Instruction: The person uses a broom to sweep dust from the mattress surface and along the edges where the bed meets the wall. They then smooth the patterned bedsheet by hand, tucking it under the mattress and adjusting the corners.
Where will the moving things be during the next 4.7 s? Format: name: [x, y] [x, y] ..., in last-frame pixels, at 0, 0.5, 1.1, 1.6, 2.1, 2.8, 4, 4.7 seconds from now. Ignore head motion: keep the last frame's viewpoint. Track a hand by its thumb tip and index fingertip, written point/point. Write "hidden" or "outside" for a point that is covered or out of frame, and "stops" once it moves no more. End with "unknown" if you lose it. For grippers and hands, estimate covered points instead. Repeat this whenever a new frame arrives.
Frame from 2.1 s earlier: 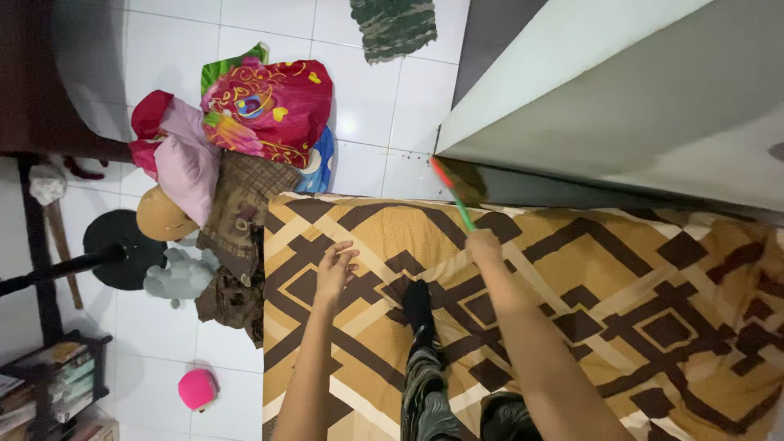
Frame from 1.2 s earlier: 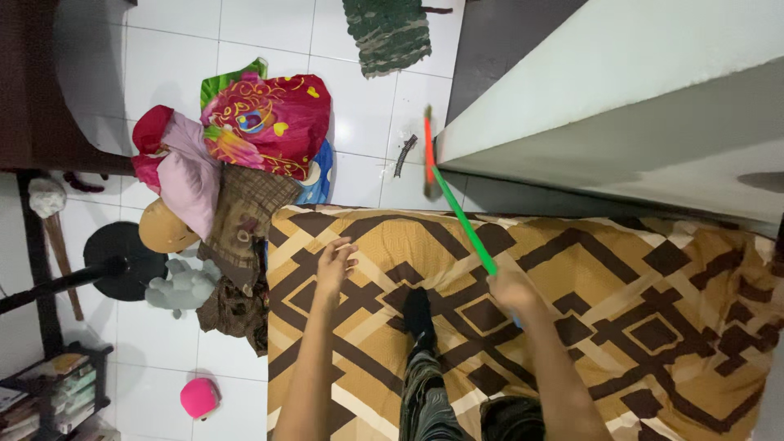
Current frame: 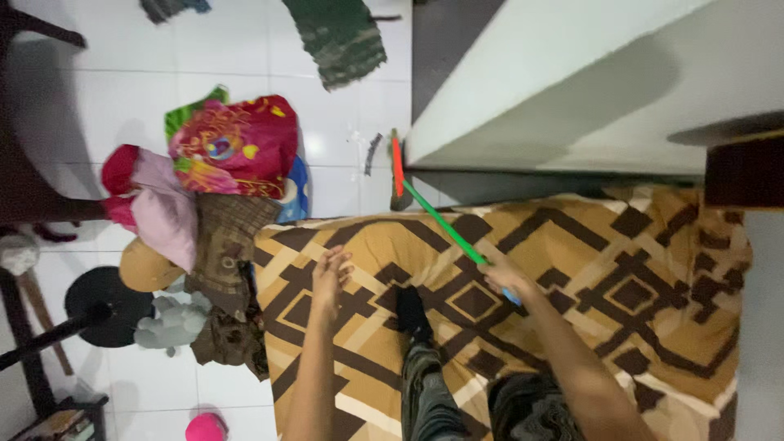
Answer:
broom with green handle and orange head: [431, 212] [372, 119] [397, 154] [366, 113] [394, 89] [397, 125] stops
left hand: [341, 257]/[343, 249] [318, 261]/[320, 252] [295, 238]/[299, 230] [288, 207]/[290, 200] [283, 193]/[287, 188] [285, 195]/[289, 189] [135, 137]/[146, 126] [95, 161]/[110, 149]
right hand: [479, 267]/[478, 261] [448, 188]/[460, 186] [465, 197]/[473, 197] [456, 144]/[467, 144] [463, 86]/[464, 86] [361, 177]/[368, 143] [160, 136]/[163, 95] [160, 176]/[179, 153]

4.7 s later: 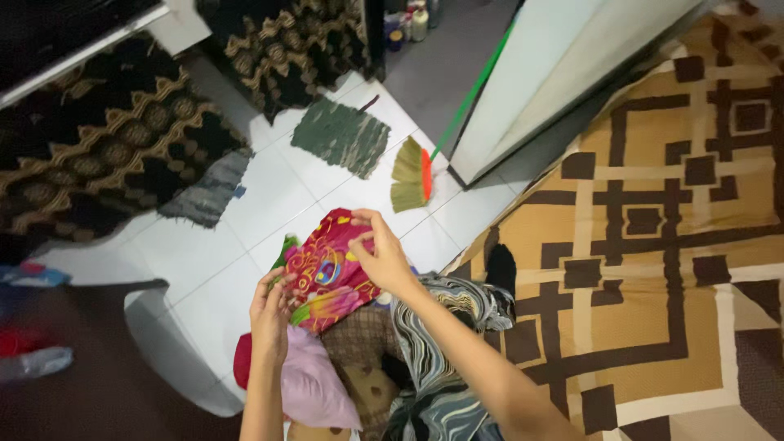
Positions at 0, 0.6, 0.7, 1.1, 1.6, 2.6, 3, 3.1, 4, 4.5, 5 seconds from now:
left hand: [281, 282]/[283, 269] [339, 244]/[345, 233] [364, 234]/[370, 225] [478, 182]/[486, 174] outside outside outside outside outside outside outside
right hand: [351, 242]/[356, 212] [398, 235]/[401, 210] [419, 230]/[421, 206] [541, 173]/[544, 162] outside outside outside outside outside outside outside

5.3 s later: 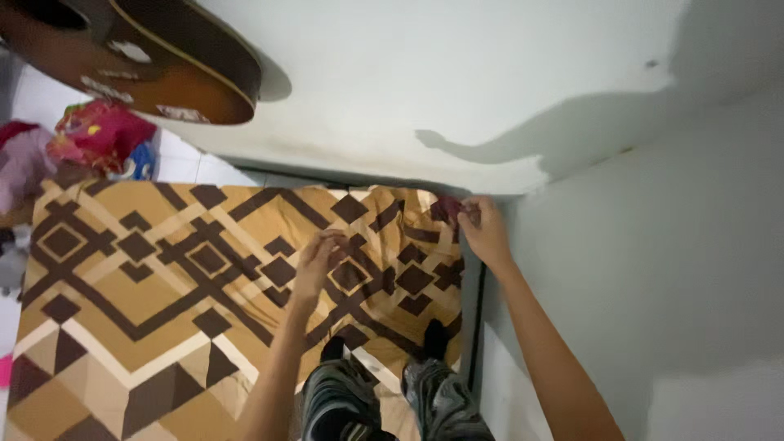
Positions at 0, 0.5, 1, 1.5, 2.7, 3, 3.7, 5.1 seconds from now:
brown geometric patterned bedsheet: [227, 318] [227, 318] [323, 286] [329, 292] [327, 315] [345, 309] [379, 295] [355, 286]
left hand: [330, 236]/[343, 234] [374, 273]/[376, 271] [390, 271]/[386, 264] [390, 281]/[387, 278] [370, 291]/[372, 292] [389, 278]/[378, 261] [437, 277]/[437, 257] [396, 268]/[388, 267]
right hand: [459, 212]/[467, 203] [442, 234]/[454, 222] [456, 239]/[461, 226] [438, 257]/[439, 255] [418, 289]/[422, 290] [406, 299]/[409, 296] [458, 295]/[458, 293] [447, 284]/[456, 276]

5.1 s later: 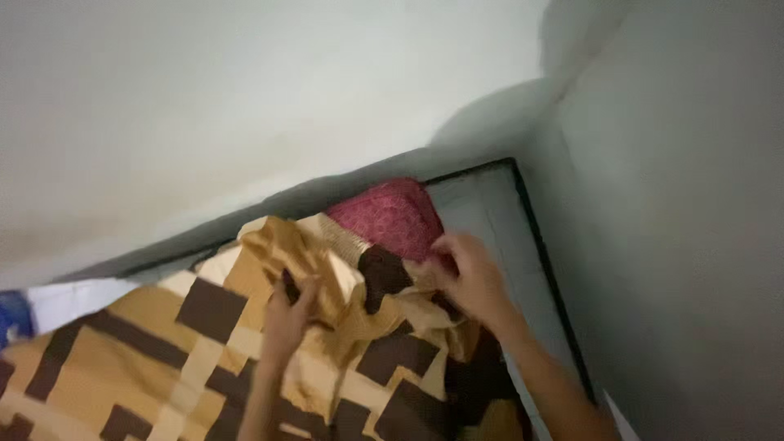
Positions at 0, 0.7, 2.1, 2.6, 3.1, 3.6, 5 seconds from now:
brown geometric patterned bedsheet: [251, 349] [234, 347] [298, 285] [311, 293] [303, 298] [320, 273] [355, 257]
left hand: [315, 280]/[306, 283] [304, 247]/[280, 222] [338, 229]/[318, 202] [334, 214]/[314, 186] [288, 237]/[279, 210] [360, 176]/[357, 166] [366, 189]/[368, 163]
right hand: [430, 269]/[443, 245] [419, 173]/[424, 190] [422, 202]/[436, 194] [436, 174]/[445, 181] [457, 182]/[455, 185] [400, 192]/[398, 176] [412, 177]/[425, 177]

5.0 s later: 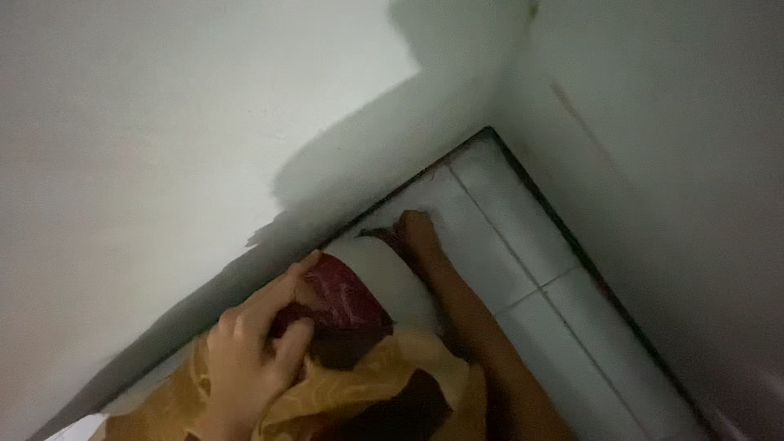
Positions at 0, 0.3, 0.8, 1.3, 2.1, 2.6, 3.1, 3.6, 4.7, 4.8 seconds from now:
brown geometric patterned bedsheet: [325, 392] [339, 392] [320, 386] [332, 393] [341, 400] [310, 415] outside outside outside outside
left hand: [303, 319]/[300, 270] [299, 323]/[301, 286] [291, 309]/[305, 269] [295, 324]/[295, 318] [283, 340]/[287, 333] [254, 322]/[255, 311] [307, 318]/[294, 283] [301, 367]/[289, 352] [289, 367]/[270, 351] [291, 372]/[270, 345]
right hand: [390, 228]/[407, 224] [394, 227]/[407, 222] [391, 225]/[395, 221] [395, 222]/[396, 217] [402, 236]/[407, 233] [425, 247]/[432, 249] [365, 356]/[373, 330] [391, 326]/[386, 319] [413, 220]/[422, 218] [418, 225]/[427, 221]

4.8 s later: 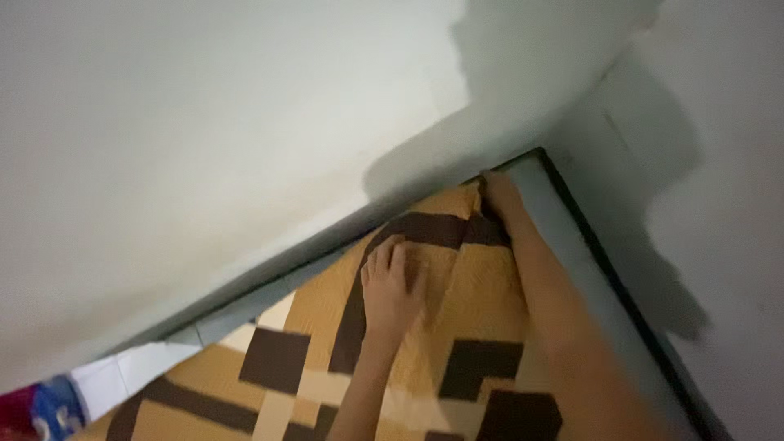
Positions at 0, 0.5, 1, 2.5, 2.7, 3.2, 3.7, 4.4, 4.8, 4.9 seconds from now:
brown geometric patterned bedsheet: [349, 355] [378, 313] [368, 311] [374, 308] [362, 309] [348, 322] [294, 391] outside outside outside
left hand: [423, 263]/[407, 242] [440, 221]/[424, 202] [417, 221]/[409, 202] [421, 215]/[416, 195] [416, 214]/[413, 193] [402, 197]/[394, 184] [415, 318]/[381, 288] [386, 328]/[350, 303] outside outside
right hand: [479, 187]/[485, 185] [459, 219]/[462, 217] [454, 220]/[456, 218] [456, 214]/[456, 218] [455, 214]/[455, 219] [462, 208]/[458, 215] [432, 317]/[454, 271] [425, 286]/[438, 238] outside/[499, 388] outside

